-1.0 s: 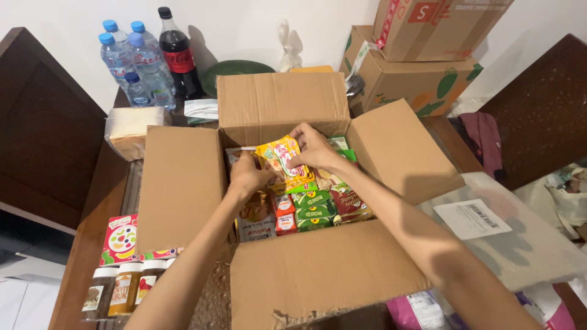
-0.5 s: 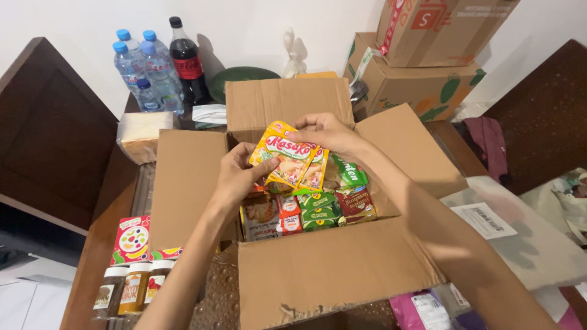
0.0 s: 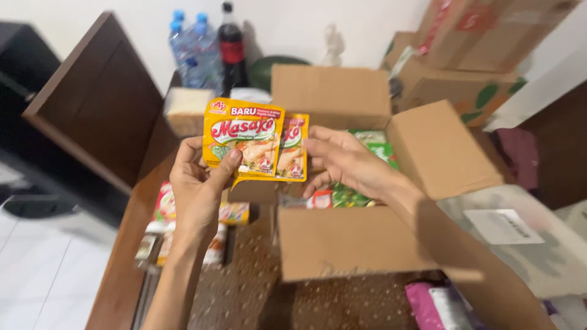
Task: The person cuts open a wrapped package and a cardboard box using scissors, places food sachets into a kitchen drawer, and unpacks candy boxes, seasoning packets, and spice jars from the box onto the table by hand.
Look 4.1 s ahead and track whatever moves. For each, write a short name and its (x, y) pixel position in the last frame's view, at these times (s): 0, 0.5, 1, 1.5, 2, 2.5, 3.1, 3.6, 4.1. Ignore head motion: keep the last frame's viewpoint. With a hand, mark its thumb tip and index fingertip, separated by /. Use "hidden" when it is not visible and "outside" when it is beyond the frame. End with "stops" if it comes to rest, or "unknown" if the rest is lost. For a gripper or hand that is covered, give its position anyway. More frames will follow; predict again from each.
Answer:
yellow Masako seasoning sachets: (255, 141) (172, 288) (155, 296) (149, 287) stops
yellow Masako seasoning sachets: hidden (319, 151) (319, 151) (319, 151) (327, 151) (333, 149) (328, 145) (287, 125) (157, 229)
left hand: (235, 150)/(222, 139) (153, 299)/(153, 286) (138, 304)/(129, 302) (123, 247)/(108, 235) (312, 152)/(305, 134) (321, 172)/(311, 135) (319, 146)/(310, 133) (266, 124)/(266, 118) (129, 243)/(124, 231)
right hand: (313, 145)/(293, 142) (180, 303)/(190, 269) (180, 306)/(185, 281) (215, 269)/(212, 242) (347, 157)/(347, 141) (339, 170)/(346, 148) (344, 141)/(346, 138) (326, 112)/(324, 102) (157, 248)/(161, 207)

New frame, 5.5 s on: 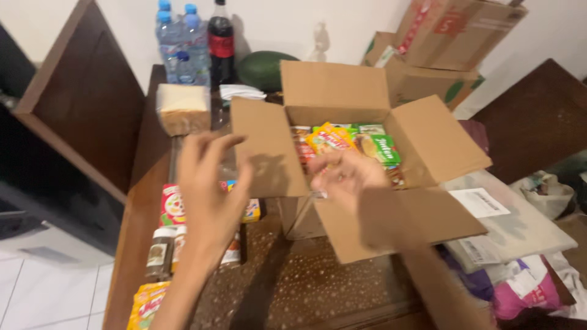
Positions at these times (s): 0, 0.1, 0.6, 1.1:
left hand: (244, 161)/(238, 139) (293, 143)/(289, 124) (327, 158)/(315, 136) (318, 143)/(309, 134)
right hand: (318, 187)/(316, 170) (357, 146)/(352, 127) (346, 141)/(349, 136) (343, 131)/(345, 131)

